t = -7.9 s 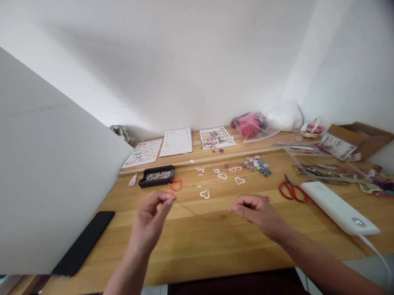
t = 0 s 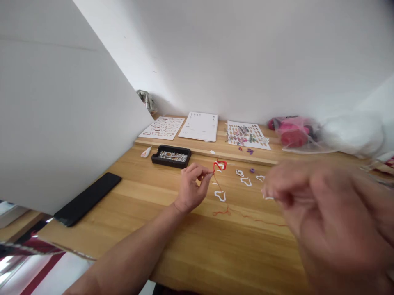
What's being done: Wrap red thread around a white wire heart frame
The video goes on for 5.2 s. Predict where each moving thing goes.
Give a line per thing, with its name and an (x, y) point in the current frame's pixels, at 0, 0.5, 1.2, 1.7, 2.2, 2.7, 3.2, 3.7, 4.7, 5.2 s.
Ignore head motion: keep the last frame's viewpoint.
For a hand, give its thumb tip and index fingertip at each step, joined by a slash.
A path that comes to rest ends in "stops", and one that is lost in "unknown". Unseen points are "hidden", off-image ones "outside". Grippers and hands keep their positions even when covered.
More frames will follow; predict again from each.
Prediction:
wire heart frame wrapped in red: (220, 166) (215, 161) (215, 164) (228, 183) (245, 151) (245, 179) (240, 147) (251, 181) (232, 156) (232, 170)
length of red thread: (228, 211) (224, 202) (227, 200) (221, 175) (235, 184) (277, 198) (232, 181) (272, 197) (236, 180) (258, 191)
left hand: (211, 174)/(213, 176) (208, 170)/(209, 173) (206, 169)/(208, 172) (214, 179)/(216, 184) (224, 154)/(223, 156) (227, 166)/(230, 172) (220, 148)/(220, 151) (231, 170)/(229, 173) (219, 153)/(223, 156) (220, 159)/(223, 167)

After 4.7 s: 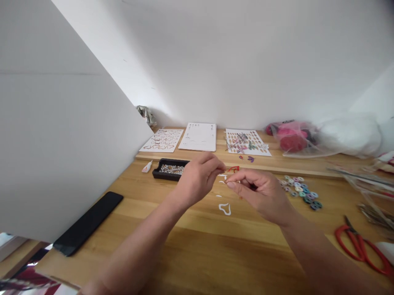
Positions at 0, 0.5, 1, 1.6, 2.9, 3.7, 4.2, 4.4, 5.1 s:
wire heart frame wrapped in red: (233, 170) (235, 185) (255, 189) (230, 177) (239, 197) (230, 168) (261, 192) (245, 164) (240, 162)
length of red thread: (240, 195) (264, 206) (245, 196) (252, 197) (263, 198) (250, 197) (269, 204) (247, 202) (262, 205)
left hand: (220, 167)/(225, 170) (222, 173)/(226, 181) (233, 179)/(230, 180) (220, 171)/(223, 176) (229, 182)/(230, 189) (220, 169)/(223, 170) (237, 181)/(235, 185) (223, 165)/(223, 167) (223, 167)/(225, 168)
right hand: (230, 183)/(228, 187) (237, 178)/(238, 183) (234, 176)/(236, 180) (236, 176)/(235, 180) (243, 179)/(243, 183) (234, 181)/(235, 187) (238, 177)/(240, 180) (227, 184)/(229, 187) (237, 186)/(238, 192)

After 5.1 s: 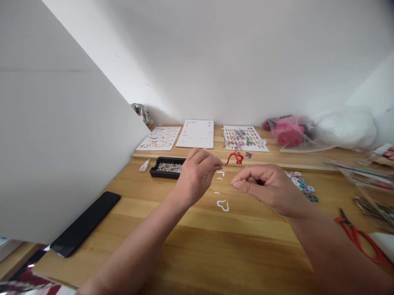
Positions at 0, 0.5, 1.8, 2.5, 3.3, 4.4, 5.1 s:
wire heart frame wrapped in red: (236, 158) (235, 167) (241, 156) (237, 159) (254, 190) (254, 186) (236, 183)
length of red thread: (259, 201) (249, 196) (257, 198) (251, 195) (264, 206) (262, 202) (266, 209)
left hand: (220, 164)/(222, 165) (221, 168)/(222, 170) (222, 164)/(221, 162) (221, 164)/(223, 166) (232, 179)/(232, 185) (232, 178)/(231, 183) (226, 178)/(224, 179)
right hand: (234, 182)/(235, 188) (232, 184)/(234, 191) (236, 183)/(237, 188) (233, 185)/(234, 190) (238, 175)/(239, 177) (235, 175)/(237, 178) (234, 180)/(238, 187)

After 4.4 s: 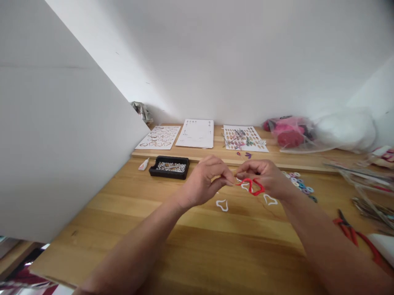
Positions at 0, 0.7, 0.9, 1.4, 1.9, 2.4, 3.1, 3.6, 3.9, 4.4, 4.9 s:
wire heart frame wrapped in red: (254, 187) (236, 183) (248, 195) (240, 162) (238, 186) (245, 168) (236, 187) (251, 178) (247, 174) (240, 165) (235, 170)
length of red thread: (262, 202) (266, 209) (266, 206) (250, 200) (261, 205) (249, 194) (262, 209) (267, 182) (265, 184) (265, 194) (246, 176)
left hand: (232, 178)/(231, 183) (226, 178)/(223, 179) (232, 182)/(230, 186) (221, 165)/(222, 168) (228, 180)/(225, 181) (225, 167)/(225, 171) (227, 179)/(222, 181) (230, 172)/(229, 176) (225, 170)/(225, 174) (223, 167)/(224, 167) (218, 164)/(218, 168)
right hand: (235, 176)/(237, 178) (234, 180)/(238, 187) (240, 176)/(243, 181) (226, 183)/(230, 188) (235, 179)/(239, 186) (230, 180)/(233, 184) (231, 180)/(236, 188) (234, 174)/(235, 177) (227, 177)/(235, 182) (226, 185)/(230, 187) (240, 188)/(224, 170)

